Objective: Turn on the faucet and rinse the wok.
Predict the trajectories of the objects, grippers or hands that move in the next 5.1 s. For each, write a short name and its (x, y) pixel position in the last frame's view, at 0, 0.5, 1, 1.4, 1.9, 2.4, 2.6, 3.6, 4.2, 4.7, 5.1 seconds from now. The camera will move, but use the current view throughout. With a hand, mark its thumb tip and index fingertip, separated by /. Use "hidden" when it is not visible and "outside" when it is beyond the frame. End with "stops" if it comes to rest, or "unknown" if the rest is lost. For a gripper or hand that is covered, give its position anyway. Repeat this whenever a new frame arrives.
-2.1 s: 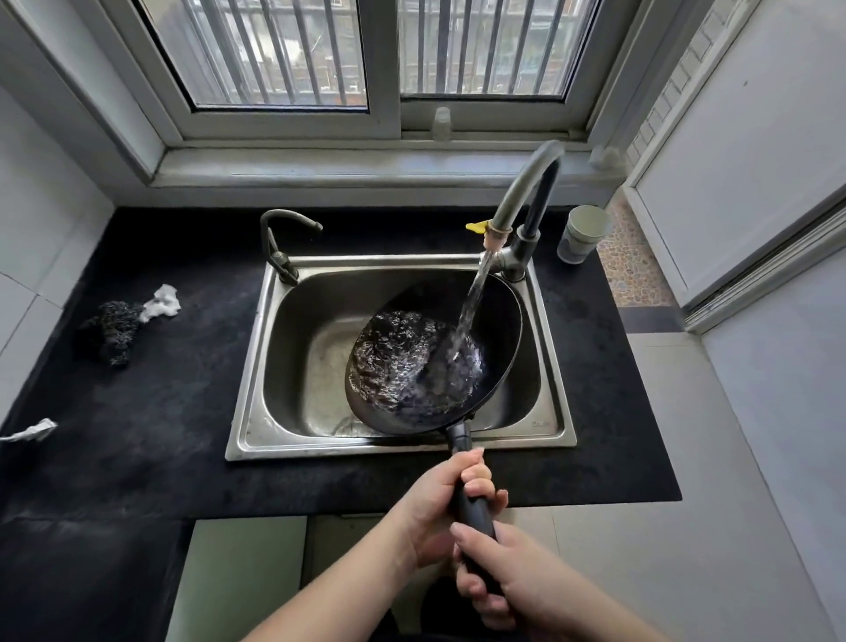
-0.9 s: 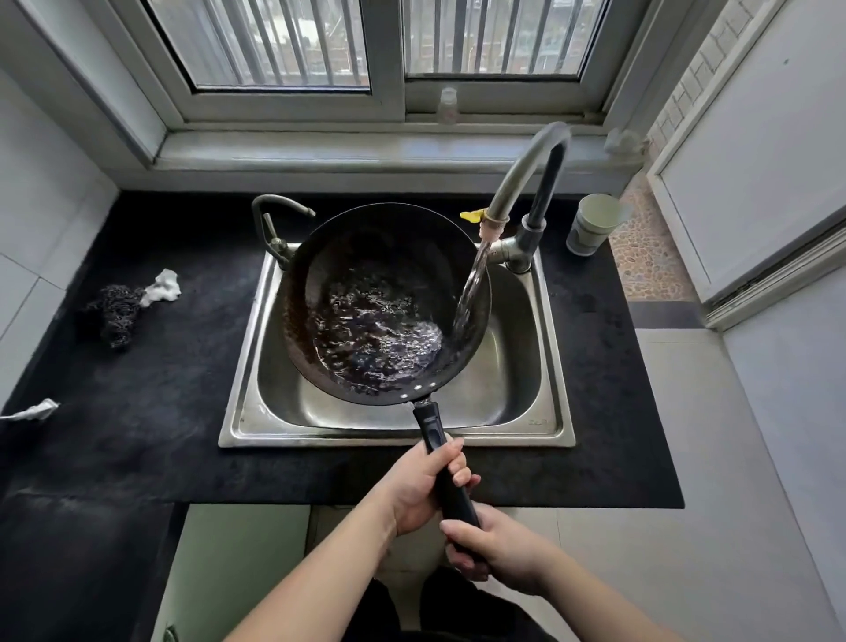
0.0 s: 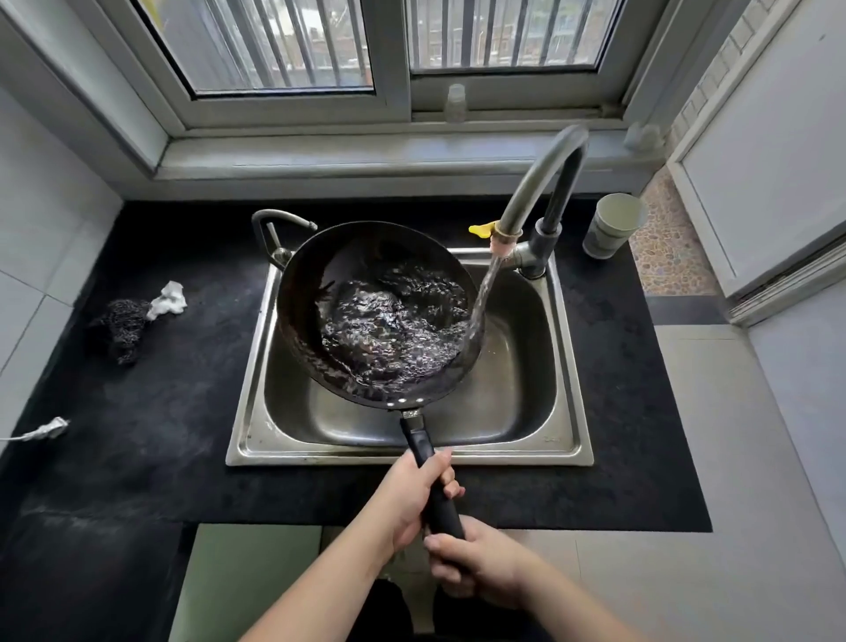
dark wok with black handle: (381, 316) (396, 334) (394, 320) (375, 298) (387, 276) (384, 271) (381, 271) (407, 345) (418, 395) (409, 388) (388, 358)
left hand: (449, 455)/(442, 459) (461, 465)/(449, 478) (454, 450)/(444, 472) (442, 435)/(429, 456) (437, 431)/(426, 445) (431, 430)/(423, 443) (429, 431)/(420, 442) (468, 476)/(445, 501) (465, 445)/(458, 476) (451, 438)/(451, 465) (478, 486)/(469, 488)
right hand: (420, 536)/(436, 544) (431, 553)/(449, 568) (425, 553)/(441, 569) (412, 533)/(426, 539) (403, 519)/(412, 518) (396, 518)/(403, 516) (392, 518)/(401, 516) (422, 574)/(435, 589) (433, 529)/(447, 562) (437, 527)/(420, 536) (453, 567)/(458, 573)

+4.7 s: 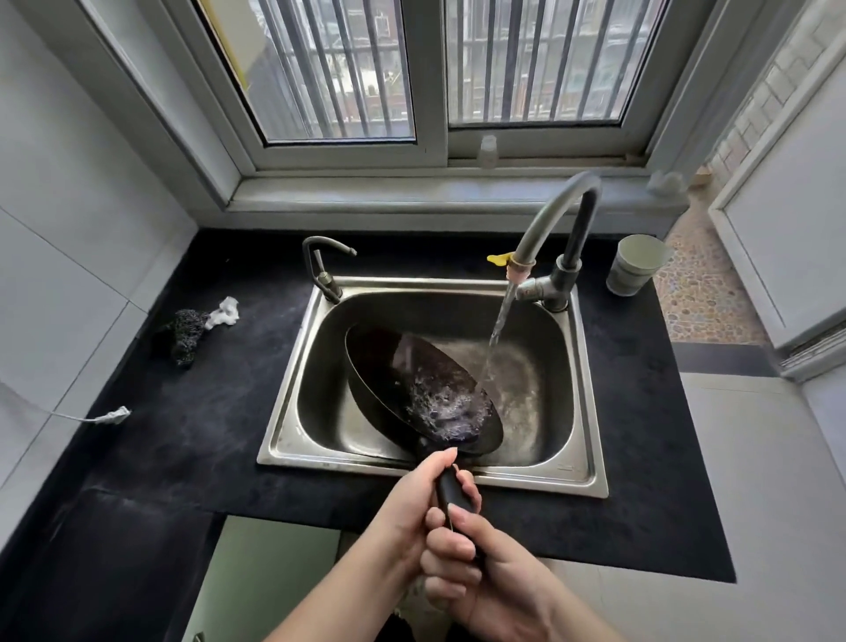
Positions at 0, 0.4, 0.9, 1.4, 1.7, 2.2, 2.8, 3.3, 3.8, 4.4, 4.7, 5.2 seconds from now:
dark wok with black handle: (423, 393) (408, 369) (415, 356) (409, 362) (428, 368) (447, 393) (451, 399) (457, 389) (457, 373) (485, 359) (496, 354) (503, 359)
left hand: (460, 448)/(459, 472) (484, 496)/(475, 498) (478, 494)/(473, 496) (477, 470)/(493, 474) (487, 463)/(497, 468) (505, 471)/(514, 485) (507, 472)/(508, 488) (501, 448)/(495, 470) (498, 425)/(516, 441) (519, 414)/(521, 442) (528, 419)/(531, 445) (523, 446)/(539, 476)
right hand: (436, 513)/(422, 523) (452, 564)/(457, 573) (437, 544)/(435, 534) (485, 551)/(484, 530) (491, 559)/(483, 533) (504, 563)/(499, 535) (494, 542)/(491, 523) unknown

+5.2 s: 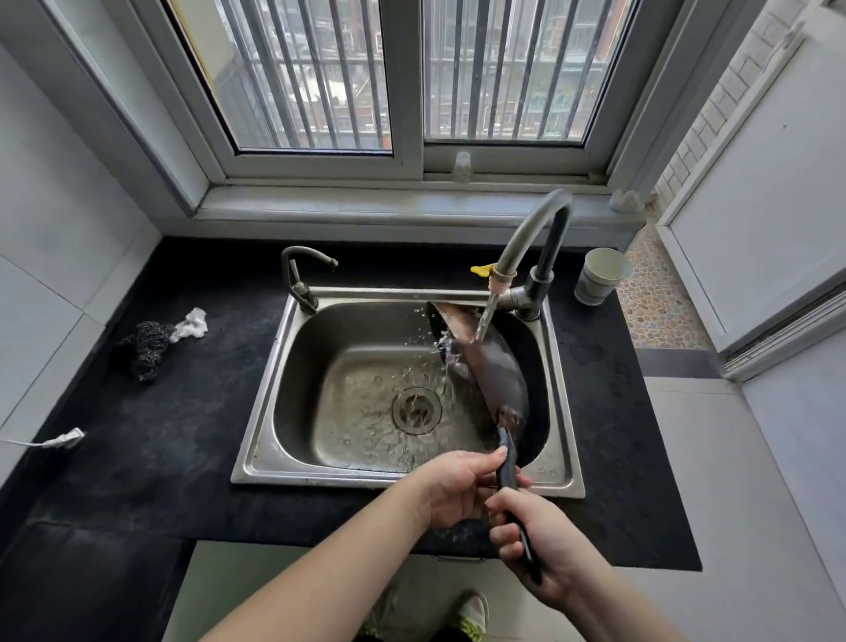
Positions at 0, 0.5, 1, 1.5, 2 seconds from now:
dark wok with black handle: (486, 367) (442, 399) (446, 407) (435, 416) (428, 421)
left hand: (508, 451)/(525, 479) (504, 495)/(509, 508) (511, 515)/(518, 526) (494, 552)/(505, 563) (470, 555)/(468, 566)
right hand: (486, 506)/(492, 492) (488, 565)/(485, 549) (502, 592)/(492, 557) unknown

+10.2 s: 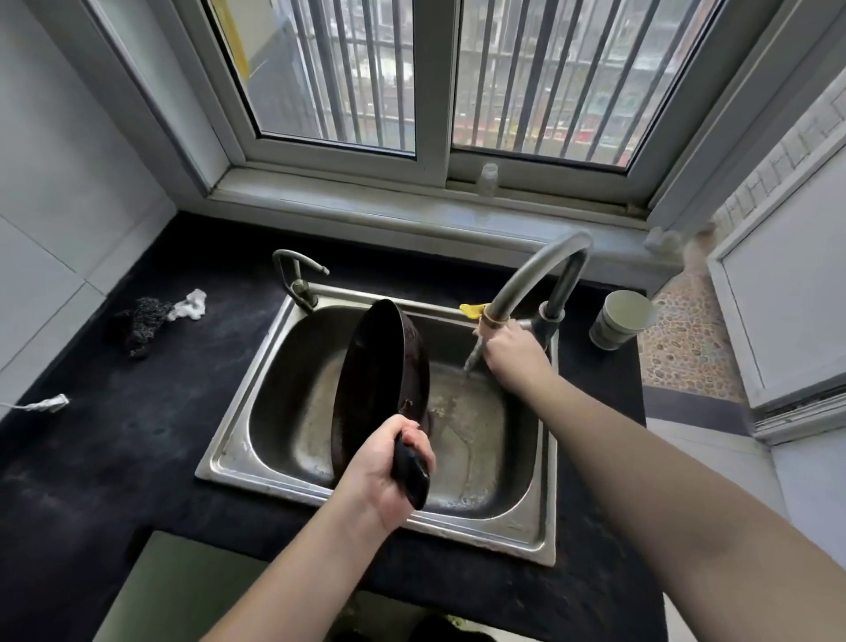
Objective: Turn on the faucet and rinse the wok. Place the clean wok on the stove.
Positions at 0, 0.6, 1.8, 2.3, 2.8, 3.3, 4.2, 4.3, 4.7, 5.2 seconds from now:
dark wok with black handle: (379, 388) (377, 375) (333, 441) (298, 473) (232, 490) (240, 448) (219, 398) (226, 400) (226, 413) (223, 449)
left hand: (424, 423)/(410, 433) (407, 410)/(391, 416) (384, 545)/(384, 564) (355, 589)/(380, 610) (322, 593)/(316, 637) (366, 568)/(373, 600) (388, 563)/(400, 577) (390, 565)/(401, 578) (399, 577)/(405, 582) (394, 591)/(419, 633)
right hand: (490, 349)/(475, 325) (513, 349)/(504, 343) (346, 581)/outside (345, 601)/outside outside (365, 624)/outside outside outside outside outside

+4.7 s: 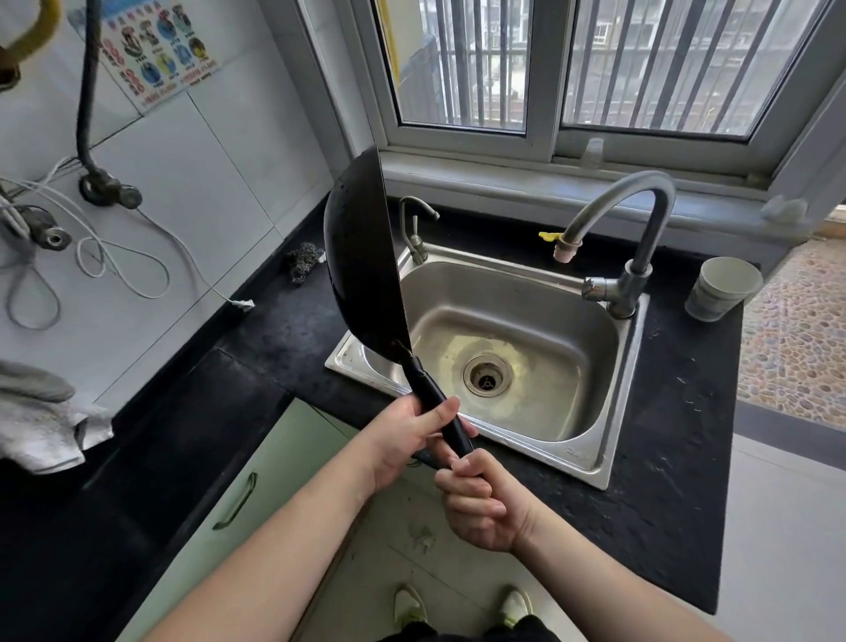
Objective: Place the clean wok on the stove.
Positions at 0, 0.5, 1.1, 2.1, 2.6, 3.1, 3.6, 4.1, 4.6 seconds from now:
dark wok with black handle: (366, 257) (362, 274) (356, 333) outside outside outside outside hidden outside
left hand: (460, 397)/(464, 422) (455, 410)/(469, 443) (437, 424)/(447, 461) outside outside outside outside outside outside
right hand: (435, 472)/(443, 464) (441, 495)/(456, 479) (429, 530)/(437, 526) outside outside outside outside unknown

